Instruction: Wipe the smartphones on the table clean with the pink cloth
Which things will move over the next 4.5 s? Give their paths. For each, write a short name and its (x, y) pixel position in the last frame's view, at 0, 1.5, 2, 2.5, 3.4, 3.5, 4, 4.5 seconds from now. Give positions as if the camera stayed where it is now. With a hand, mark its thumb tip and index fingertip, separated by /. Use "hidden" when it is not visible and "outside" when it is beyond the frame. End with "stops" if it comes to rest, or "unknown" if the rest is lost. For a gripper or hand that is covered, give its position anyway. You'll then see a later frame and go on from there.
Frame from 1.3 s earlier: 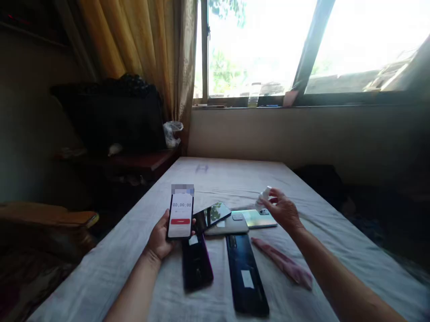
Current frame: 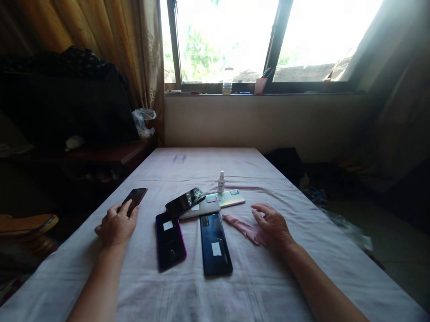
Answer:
brown-backed smartphone: (129, 206) (123, 218) stops
pink cloth: (245, 229) hidden (247, 215) (262, 222) (260, 210) (260, 211) (258, 217) (258, 217)
purple-blue smartphone: (185, 202) (185, 202) (188, 200) (201, 210) (215, 221) (215, 221) (212, 221) (206, 198)
silver-gray smartphone: (200, 207) (200, 207) (200, 207) (200, 207) (200, 207) (200, 207) (195, 202) (165, 193)
left hand: (136, 206)/(131, 201) (157, 222)/(156, 211) (186, 211)/(179, 197) (198, 219)/(192, 199) (198, 214)/(195, 202) (194, 212)/(193, 201) (186, 215)/(186, 199) (168, 204)/(156, 199)
right hand: (254, 210)/(249, 208) (243, 222)/(244, 227) (240, 204)/(238, 207) (253, 195)/(253, 200) (257, 206)/(252, 203) (246, 209)/(242, 198) (227, 231)/(219, 214) (210, 199)/(212, 200)

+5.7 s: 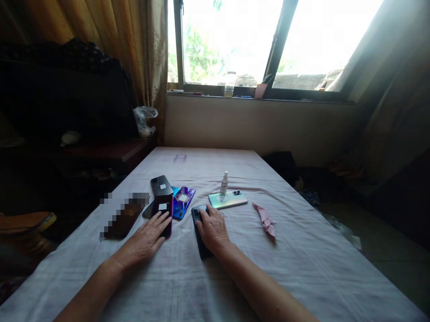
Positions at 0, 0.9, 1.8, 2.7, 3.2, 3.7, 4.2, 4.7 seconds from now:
small white spray bottle: (224, 183) (224, 183) (224, 183) (224, 183) (225, 180) (271, 192) (276, 199) (254, 211)
pink cloth: (265, 221) (265, 221) (265, 221) (265, 221) (265, 221) (265, 221) (273, 216) (240, 212)
silver-gray smartphone: (160, 190) (161, 185) (148, 218) (159, 209) (164, 197) (162, 201) stops
mint-green smartphone: (228, 199) (229, 202) (231, 212) (189, 218) (194, 216) (198, 206) (191, 210) (191, 210)
dark blue smartphone: (204, 232) (199, 222) stops
black-magenta smartphone: (163, 216) (159, 224) (159, 224) hidden hidden hidden hidden hidden
left hand: (162, 237)/(173, 219) (168, 184)/(163, 182) (150, 232)/(138, 202) (160, 224)/(157, 196) (169, 211)/(171, 195) (200, 212)/(203, 204) (275, 224)/(265, 209) (233, 200)/(228, 207)
right hand: (198, 221)/(198, 211) (219, 212)/(222, 202) (222, 224)/(219, 205) (186, 200)/(190, 201) (220, 185)/(226, 168) (271, 192)/(278, 177) (278, 199)/(282, 184) (255, 211)/(254, 192)

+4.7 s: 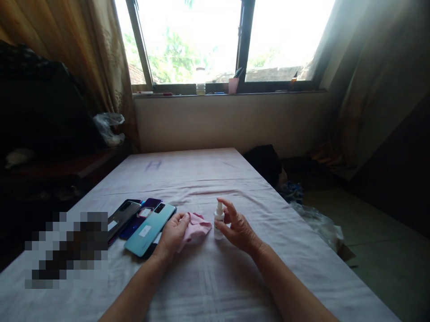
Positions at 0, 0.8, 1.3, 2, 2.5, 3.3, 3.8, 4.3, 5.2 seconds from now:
pink cloth: (196, 228) (187, 224) (185, 225) (184, 226) (186, 227) (187, 228) (187, 228) (186, 228) (183, 228)
left hand: (193, 213)/(192, 219) (190, 214)/(194, 207) (187, 214)/(192, 208) stops
right hand: (218, 222)/(217, 199) (209, 227)/(209, 205) (214, 220)/(218, 199) (212, 216)/(214, 199) (211, 219)/(209, 204) (210, 221)/(207, 211) (210, 223)/(206, 212) (213, 213)/(213, 201) (207, 216)/(207, 208)

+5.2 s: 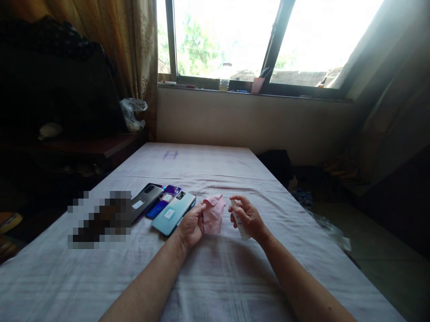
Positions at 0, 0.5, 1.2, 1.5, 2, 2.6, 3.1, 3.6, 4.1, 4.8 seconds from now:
small white spray bottle: (240, 219) (225, 175) (216, 175) stops
pink cloth: (214, 214) (211, 220) (211, 218) (210, 216) (217, 221) (230, 209) (239, 213) (249, 212) (243, 219) (232, 218)
mint-green smartphone: (173, 213) (173, 213) (173, 213) (173, 213) (173, 213) (177, 207) (169, 200) (186, 201) (209, 229) (208, 226)
left hand: (210, 203)/(213, 198) (213, 207)/(211, 203) (211, 203)/(210, 202) (209, 201)/(211, 197) (216, 205)/(220, 201) (193, 222)/(190, 204) (182, 209)/(176, 194) (189, 207)/(188, 197) (214, 216)/(214, 218) (199, 238)/(202, 215)
right hand: (233, 207)/(231, 200) (223, 167)/(224, 164) (212, 169)/(215, 165) (226, 181)/(224, 180) (222, 210)/(223, 194) (238, 200)/(235, 197) (244, 198)/(241, 197) (252, 193)/(249, 199) (239, 202)/(241, 208) (236, 222)/(227, 215)

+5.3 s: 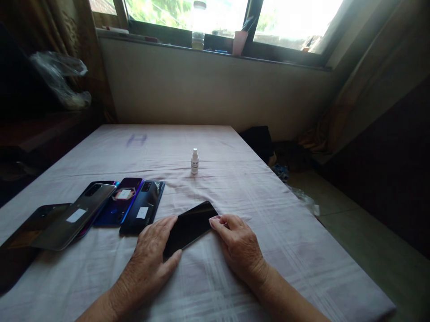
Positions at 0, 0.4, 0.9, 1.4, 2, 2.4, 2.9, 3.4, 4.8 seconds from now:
pink cloth: (215, 221) (216, 219) (210, 214) (213, 211) (204, 224) (207, 218) (211, 205) (206, 205) (206, 209)
left hand: (175, 247)/(178, 218) (178, 247)/(178, 217) (177, 244)/(177, 216) (176, 242)/(177, 216) (174, 242)/(177, 215) (174, 244)/(176, 216) (174, 245)/(176, 217) (171, 247)/(170, 215) (166, 247)/(166, 219)
right hand: (219, 230)/(208, 223) (224, 228)/(213, 217) (218, 224)/(205, 215) (218, 223)/(208, 213) (213, 231)/(203, 221) (215, 226)/(205, 218) (217, 214)/(209, 208) (212, 212)/(205, 207) (212, 219)/(202, 212)

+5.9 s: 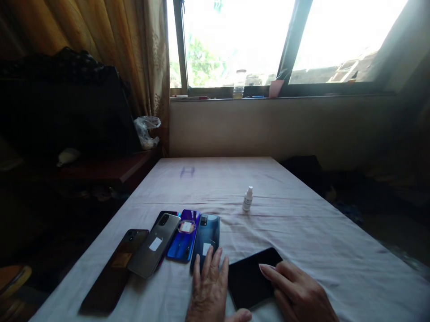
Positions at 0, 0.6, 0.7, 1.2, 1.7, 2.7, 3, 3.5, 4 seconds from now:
pink cloth: (265, 269) (282, 261) (278, 268) (241, 303) (232, 283) (231, 293) (220, 308) outside (226, 295)
mint-green smartphone: (255, 278) (255, 273) (253, 277) (215, 309) (210, 311) (210, 310) (213, 309) (216, 307) (211, 308)
left hand: (243, 312)/(228, 259) (245, 302)/(230, 259) (242, 307)/(228, 265) outside/(193, 282) outside/(191, 280) outside/(190, 285) outside/(191, 285) outside/(191, 283) outside/(192, 283)
right hand: (278, 283)/(260, 269) (291, 276)/(277, 261) (285, 281)/(273, 266) outside/(238, 304) (241, 303)/(229, 291) (243, 314)/(228, 298) outside/(219, 313) outside/(228, 321) (236, 314)/(225, 297)

